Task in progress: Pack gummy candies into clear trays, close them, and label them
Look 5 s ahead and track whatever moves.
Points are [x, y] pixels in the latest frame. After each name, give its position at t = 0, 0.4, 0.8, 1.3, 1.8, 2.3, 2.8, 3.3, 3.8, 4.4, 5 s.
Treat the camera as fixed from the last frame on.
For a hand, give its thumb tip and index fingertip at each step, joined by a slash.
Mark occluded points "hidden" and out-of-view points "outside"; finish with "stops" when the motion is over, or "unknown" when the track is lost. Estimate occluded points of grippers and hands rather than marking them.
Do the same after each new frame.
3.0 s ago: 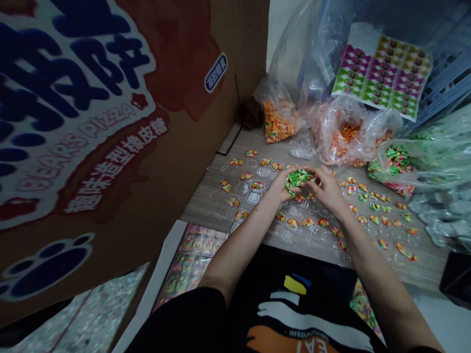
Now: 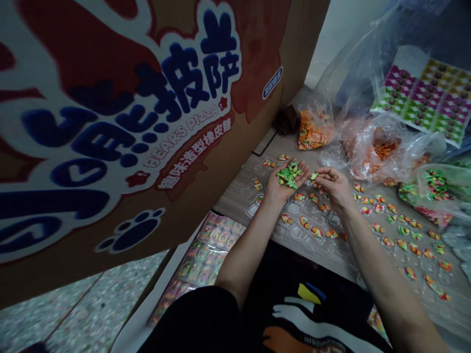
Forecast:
handful of green gummy candies: [288, 175] [277, 171] [276, 172] [280, 171] [263, 168] [268, 171] [275, 171] [256, 168] [257, 169] [260, 171] [242, 187]
left hand: [288, 165]/[295, 156] [275, 162]/[281, 152] [274, 162]/[280, 152] [279, 163]/[286, 153] [260, 160]/[266, 150] [266, 162]/[273, 153] [274, 162]/[282, 153] [254, 161]/[257, 151] [255, 162]/[261, 151] [259, 161]/[267, 151] [238, 180]/[245, 170]
right hand: [314, 178]/[317, 173] [304, 180]/[303, 179] [309, 178]/[305, 181] [287, 184]/[286, 184] [297, 174]/[295, 176] [295, 170]/[292, 169] [280, 177]/[284, 177] [286, 167]/[289, 165] [277, 163]/[274, 163] [271, 167]/[273, 167] [274, 168]/[272, 169]

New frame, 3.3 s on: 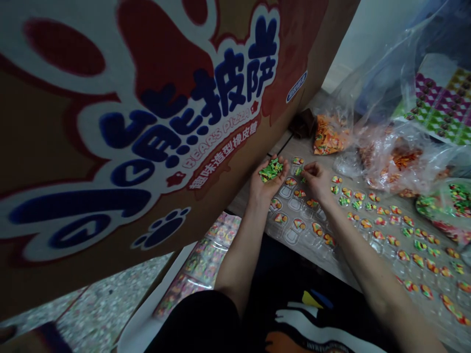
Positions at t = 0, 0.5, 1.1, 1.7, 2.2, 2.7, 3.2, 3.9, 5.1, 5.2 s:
handful of green gummy candies: [271, 171] [272, 172] [275, 174] [257, 189] [255, 190] [257, 188] [262, 210] [241, 214] [252, 203] [249, 204]
left hand: [269, 163]/[273, 153] [270, 165]/[277, 154] [275, 164]/[283, 154] [253, 181]/[260, 172] [252, 182]/[257, 172] [255, 176]/[262, 166] [263, 201]/[269, 192] [245, 206]/[250, 194] [254, 188]/[264, 179] [251, 190]/[260, 181]
right hand: [301, 171]/[303, 169] [293, 167]/[289, 166] [287, 170]/[288, 171] [288, 172]/[286, 173] [279, 172]/[277, 175] [270, 175]/[265, 175] [276, 188]/[280, 185] [265, 191]/[262, 194] [281, 184]/[282, 182] [284, 184]/[284, 183]

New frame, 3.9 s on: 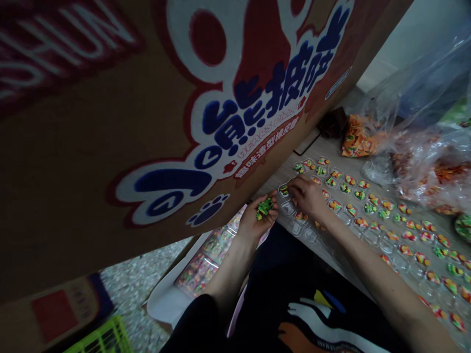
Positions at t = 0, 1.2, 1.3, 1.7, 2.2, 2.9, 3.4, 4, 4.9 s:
handful of green gummy candies: [264, 207] [277, 197] [273, 198] [275, 200] [283, 200] [284, 198] [263, 213] [278, 202] [293, 207]
left hand: [269, 199]/[275, 189] [279, 183]/[290, 176] [276, 184]/[286, 177] [278, 186]/[286, 178] [286, 184]/[295, 174] [280, 191]/[287, 182] [265, 202]/[269, 196] [278, 194]/[286, 183] [297, 195]/[304, 191]
right hand: [289, 187]/[285, 190] [307, 182]/[308, 181] [309, 183]/[308, 181] [310, 188]/[309, 190] [289, 202]/[285, 194] [298, 193]/[297, 187] [293, 206]/[285, 207] [297, 208]/[289, 205] [304, 202]/[304, 199]

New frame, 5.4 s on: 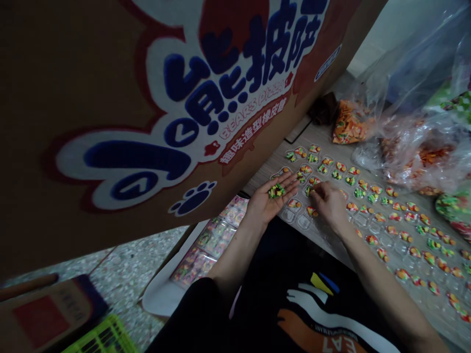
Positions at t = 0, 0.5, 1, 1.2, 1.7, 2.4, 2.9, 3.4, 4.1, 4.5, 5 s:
handful of green gummy candies: [277, 191] [283, 194] [278, 197] [268, 196] [267, 196] [293, 203] [279, 199] [282, 200] [282, 201] [302, 208] hidden
left hand: [279, 180]/[289, 171] [284, 180]/[297, 173] [282, 182]/[295, 175] [270, 182]/[282, 173] [269, 183]/[280, 175] [296, 190]/[308, 183] [283, 186]/[295, 178] [287, 187]/[298, 179] [286, 188]/[298, 181] [307, 194]/[320, 191] [301, 184]/[315, 181]
right hand: [312, 191]/[312, 193] [312, 189]/[308, 191] [300, 197]/[299, 196] [301, 207]/[304, 204] [292, 215]/[287, 212] [299, 203]/[293, 201] [312, 222]/[306, 223] [309, 222]/[304, 223] [305, 222]/[305, 225] [304, 215]/[301, 205] [331, 200]/[331, 199]

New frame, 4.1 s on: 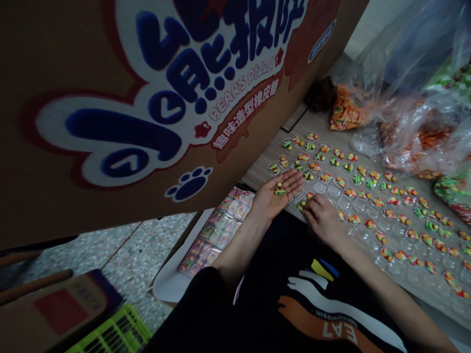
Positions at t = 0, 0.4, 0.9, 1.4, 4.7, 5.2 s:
handful of green gummy candies: [280, 189] [300, 195] hidden hidden hidden hidden
clear bag of green and pink gummies: [454, 194] [454, 194] [454, 194] [454, 194] [448, 191] [440, 187]
left hand: [284, 176]/[295, 168] [305, 181]/[317, 177] [298, 172]/[312, 168] [308, 175]/[319, 168] unknown
right hand: [303, 209]/[304, 212] [302, 201]/[299, 192] [329, 186]/[329, 185] [323, 191]/[316, 193] [447, 211]/[439, 207] [448, 216]/[444, 211]

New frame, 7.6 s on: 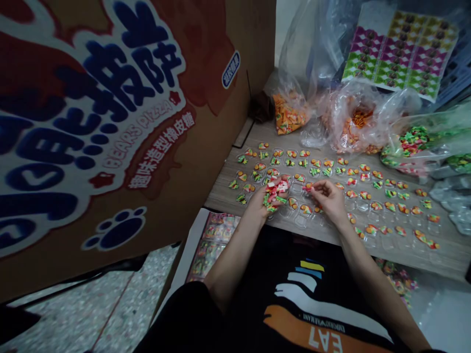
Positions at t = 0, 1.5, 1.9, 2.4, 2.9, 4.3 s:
handful of pink and green gummy candies: [276, 193] [291, 195] [274, 190] [286, 196] [286, 199] [265, 195]
left hand: [281, 180]/[284, 179] [295, 178]/[297, 178] [276, 175]/[280, 173] [290, 178]/[295, 176] [290, 182]/[295, 178] [270, 179]/[272, 181]
right hand: [309, 189]/[314, 188] [316, 175]/[318, 177] [311, 195]/[314, 199] [296, 196]/[293, 195] [289, 187]/[293, 187] [286, 212]/[287, 217]

